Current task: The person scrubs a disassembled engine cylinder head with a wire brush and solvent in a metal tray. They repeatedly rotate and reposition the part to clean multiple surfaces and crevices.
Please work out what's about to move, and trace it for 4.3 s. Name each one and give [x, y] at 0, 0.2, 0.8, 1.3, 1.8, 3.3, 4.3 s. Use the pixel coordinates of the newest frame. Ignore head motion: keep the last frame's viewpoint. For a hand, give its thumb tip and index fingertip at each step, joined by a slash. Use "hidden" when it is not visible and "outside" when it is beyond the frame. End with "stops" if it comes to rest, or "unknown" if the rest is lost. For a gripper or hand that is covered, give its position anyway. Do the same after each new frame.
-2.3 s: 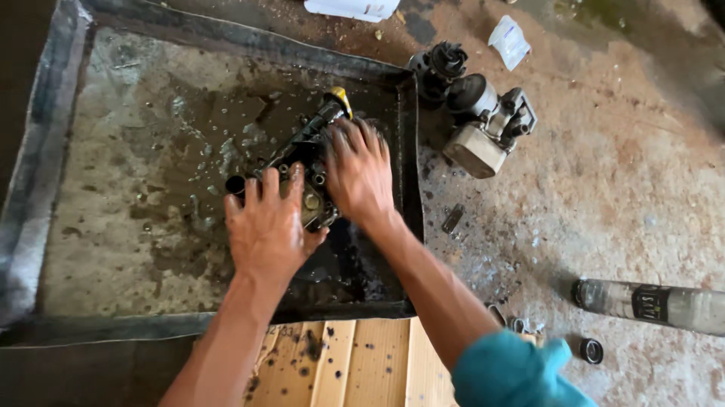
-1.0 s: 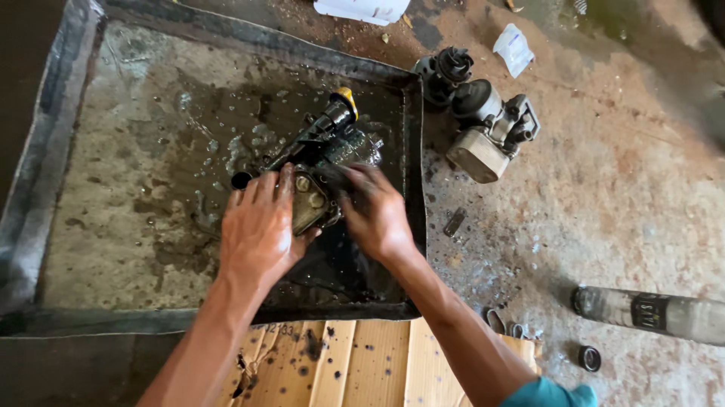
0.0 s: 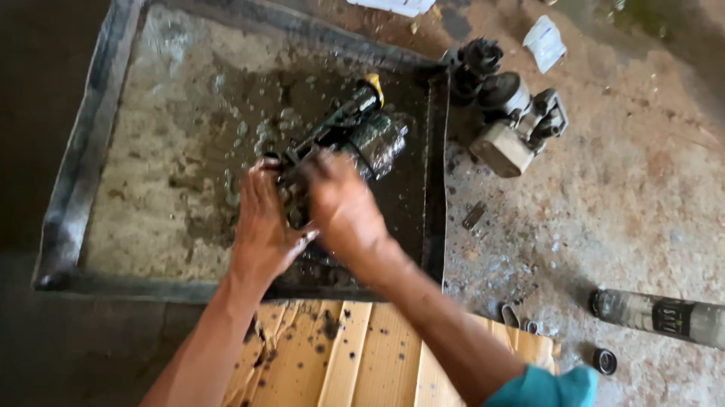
black engine housing with yellow cap: [330, 153] [335, 164] [344, 156] [349, 159] [341, 165] [344, 195] [346, 188]
small dark scrubber: [306, 172] [306, 217] [400, 218] [367, 202] [379, 212] [401, 229] [373, 189]
left hand: [321, 225]/[282, 172] [313, 224]/[281, 171] [347, 210]/[328, 153] [335, 199]/[323, 151] [316, 184]/[297, 180] [312, 254]/[287, 185] [313, 207]/[327, 174]
right hand: [325, 187]/[304, 161] [331, 239]/[310, 214] [395, 224]/[396, 208] [366, 219]/[364, 202] [379, 238]/[386, 206] [410, 261]/[405, 236] [355, 226]/[362, 193]

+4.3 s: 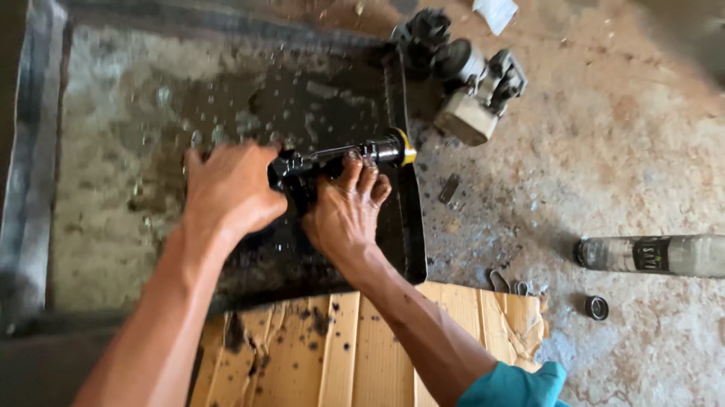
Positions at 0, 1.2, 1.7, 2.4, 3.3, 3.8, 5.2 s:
black engine housing with yellow cap: [300, 175] [303, 165] [314, 158] [313, 149] [310, 146] [313, 148] [312, 158]
small dark scrubber: [332, 172] hidden hidden [363, 205] [337, 172] [371, 185] [353, 142]
left hand: [268, 200]/[279, 165] [273, 172]/[272, 146] [281, 169]/[277, 149] [291, 152]/[272, 145] [293, 146]/[272, 142] [298, 162]/[248, 120] [297, 180]/[260, 144]
right hand: [320, 212]/[321, 178] [352, 158]/[358, 141] [362, 155]/[363, 138] [363, 213]/[358, 194] [347, 183]/[340, 155] [372, 194]/[367, 160] [357, 151]/[368, 126]

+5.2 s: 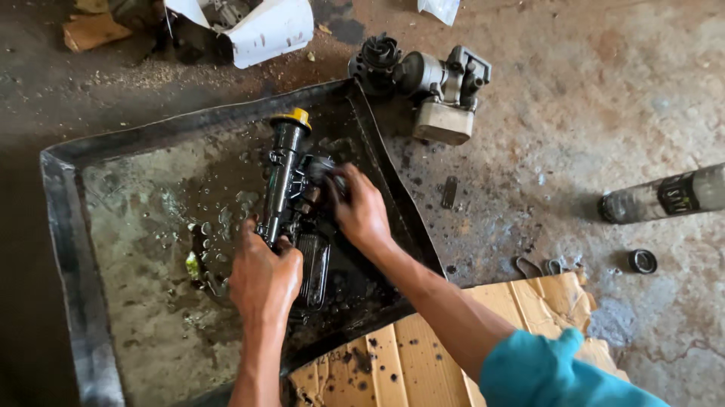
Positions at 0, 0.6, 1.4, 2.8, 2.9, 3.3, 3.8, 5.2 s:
black engine housing with yellow cap: [293, 215] [282, 204] [252, 213] [215, 238] [221, 233] [214, 244] [211, 240] [199, 243]
small dark scrubber: [333, 184] [327, 221] [297, 197] [307, 226] [301, 241] [248, 249] [246, 246] [238, 260]
left hand: [284, 241]/[244, 217] [269, 217]/[240, 210] [218, 222]/[205, 224] [227, 254]/[210, 241] [232, 251]/[221, 245] [234, 246]/[234, 242] [236, 255]/[228, 247] [206, 262]/[208, 250]
right hand: [338, 191]/[343, 165] [338, 254]/[322, 226] [296, 208]/[293, 188] [314, 231]/[293, 212] [324, 250]/[296, 233] [278, 296]/[244, 256] [262, 262]/[241, 244] [250, 276]/[241, 262]

